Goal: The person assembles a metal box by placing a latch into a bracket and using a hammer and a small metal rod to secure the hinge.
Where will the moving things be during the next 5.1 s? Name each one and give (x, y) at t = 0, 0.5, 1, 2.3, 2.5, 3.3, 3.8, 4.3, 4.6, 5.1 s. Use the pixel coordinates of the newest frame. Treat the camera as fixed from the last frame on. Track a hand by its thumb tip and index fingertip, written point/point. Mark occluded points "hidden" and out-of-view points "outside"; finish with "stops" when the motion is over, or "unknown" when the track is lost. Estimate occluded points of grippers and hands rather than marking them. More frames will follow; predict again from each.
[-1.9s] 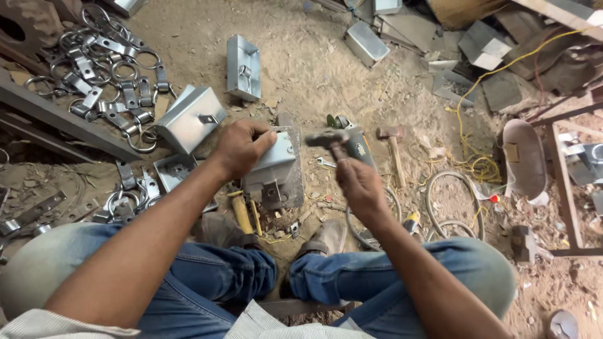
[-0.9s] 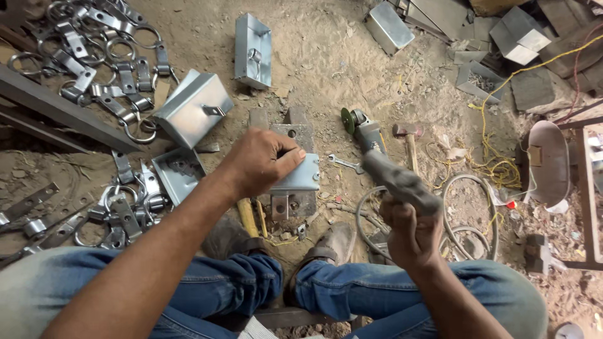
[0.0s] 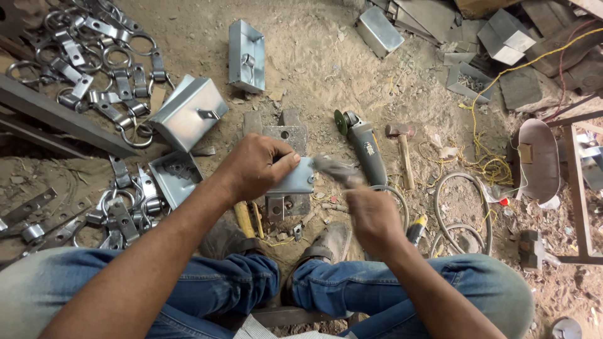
ball-peen hammer: (347, 177) (348, 166) (364, 177) (334, 179) (372, 192) (368, 184) (346, 172) (367, 159) (349, 166) (355, 160)
metal box with ring latch: (289, 176) (289, 175) (290, 174) (284, 172) (291, 174) (290, 172) (289, 172) (290, 172) (284, 171) (272, 137)
left hand: (295, 158)/(292, 166) (295, 159)/(291, 167) (294, 156)/(290, 166) (290, 154)/(288, 154) (296, 155)/(290, 154) (295, 154)/(292, 163) (295, 153)/(289, 168) (293, 153)/(275, 171) (286, 150)/(282, 163) (264, 133)/(248, 124)
right hand: (359, 193)/(361, 216) (359, 187)/(358, 210) (367, 196)/(367, 217) (351, 195)/(354, 211) (373, 198)/(368, 209) (370, 198)/(367, 217) (365, 186)/(365, 212) (366, 177)/(361, 204) (358, 177)/(360, 204) (366, 173)/(365, 200)

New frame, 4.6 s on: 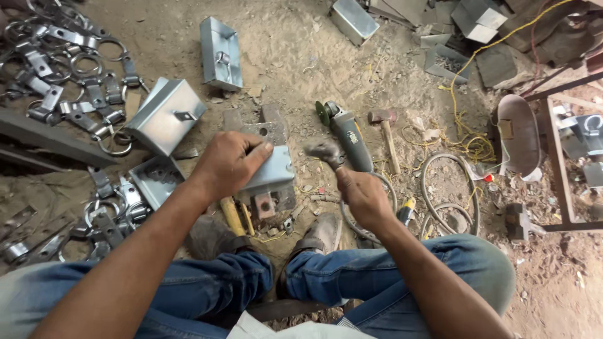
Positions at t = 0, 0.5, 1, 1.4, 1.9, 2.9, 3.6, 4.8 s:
ball-peen hammer: (333, 160) (338, 154) (358, 169) (346, 165) (304, 176) (320, 183) (321, 191) (296, 182)
metal box with ring latch: (268, 169) (253, 135) (263, 144) (262, 145) (259, 145) (260, 144) (260, 140) (261, 138)
left hand: (268, 147)/(265, 161) (245, 132)/(228, 124) (258, 148)/(238, 142) stops
right hand: (342, 170)/(347, 197) (349, 166)/(351, 193) (352, 179)/(346, 195) (342, 185)/(346, 198) (322, 187)/(330, 206) (324, 193)/(329, 210) (321, 202)/(327, 218) (317, 194)/(323, 213)

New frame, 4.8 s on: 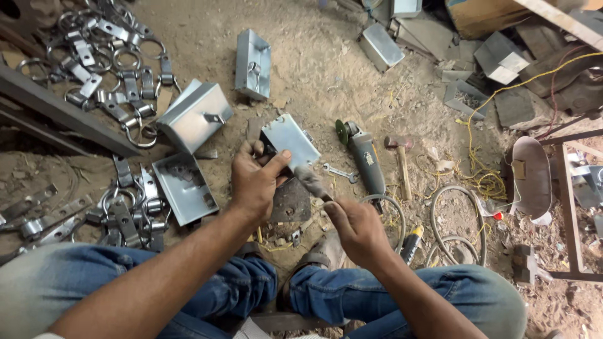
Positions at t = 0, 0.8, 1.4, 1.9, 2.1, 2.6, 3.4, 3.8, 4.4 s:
ball-peen hammer: (318, 190) (339, 178) (416, 208) (368, 170) (373, 171) (359, 179) (377, 178) (359, 171) (353, 193)
metal box with ring latch: (289, 144) (287, 147) (288, 149) (289, 151) (292, 159) (303, 169) (306, 187) (278, 158) (291, 168)
left hand: (285, 151)/(265, 148) (285, 154)/(265, 150) (282, 151)/(269, 146) (283, 153)/(269, 145) (295, 163)/(280, 157) (322, 220)/(317, 207) (278, 158)/(276, 148) (282, 163)/(288, 130) (281, 164)/(295, 138)
right hand: (338, 205)/(341, 224) (353, 195)/(350, 219) (390, 202)/(370, 215) (376, 185)/(365, 209) (379, 185)/(368, 208) (340, 197)/(347, 200) (350, 199)/(360, 197) (367, 185)/(353, 201) (366, 211)/(353, 220)

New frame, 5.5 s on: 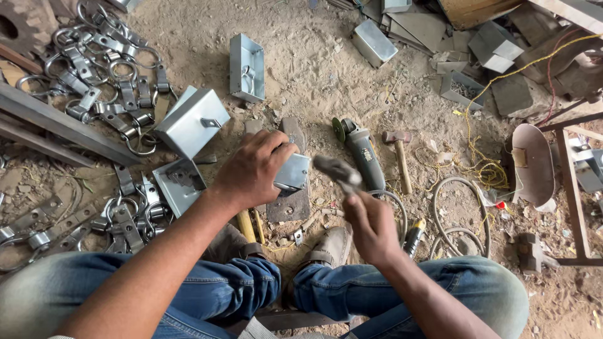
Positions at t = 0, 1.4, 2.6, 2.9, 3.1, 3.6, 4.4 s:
ball-peen hammer: (344, 181) (326, 187) (310, 197) (314, 185) (326, 172) (315, 178) (384, 178)
metal box with ring latch: (285, 173) (288, 168) (257, 171) (260, 171) (260, 171) (257, 170) (313, 165)
left hand: (277, 175)/(292, 147) (274, 174)/(293, 145) (264, 163)/(245, 136) (264, 161)/(247, 138) (262, 159)/(246, 137) (272, 157)/(259, 140) (294, 162)/(283, 152)
right hand: (356, 198)/(355, 223) (336, 201)/(341, 217) (337, 210)/(333, 218) (331, 200)/(331, 217) (338, 189)/(333, 208) (325, 195)/(322, 209) (378, 192)/(378, 198)

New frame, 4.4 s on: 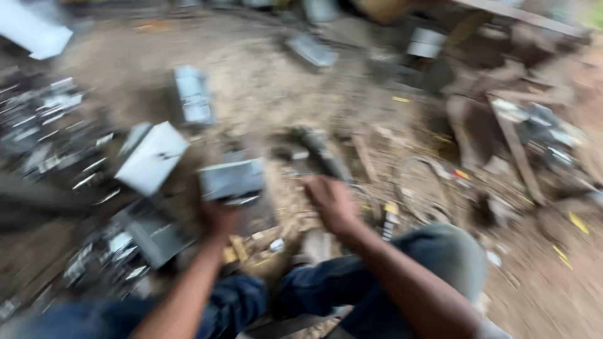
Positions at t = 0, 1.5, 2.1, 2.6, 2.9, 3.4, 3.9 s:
ball-peen hammer: (305, 171) (247, 177) (249, 166) (230, 174) (229, 173) (227, 160) (291, 159)
metal box with ring latch: (233, 181) (246, 175) (245, 175) (246, 175) (245, 178) (244, 171) (239, 178)
left hand: (211, 185)/(197, 178) (242, 177)/(214, 163) (244, 177)/(216, 163) (242, 176)/(221, 164) (234, 178)/(216, 168) (234, 180)/(218, 167) (223, 180)/(217, 162)
right hand: (303, 187)/(307, 192) (262, 192)/(269, 217) (261, 187)/(276, 214) (254, 182)/(269, 209) (250, 178)/(270, 204) (249, 167)/(269, 193) (300, 171)/(303, 196)

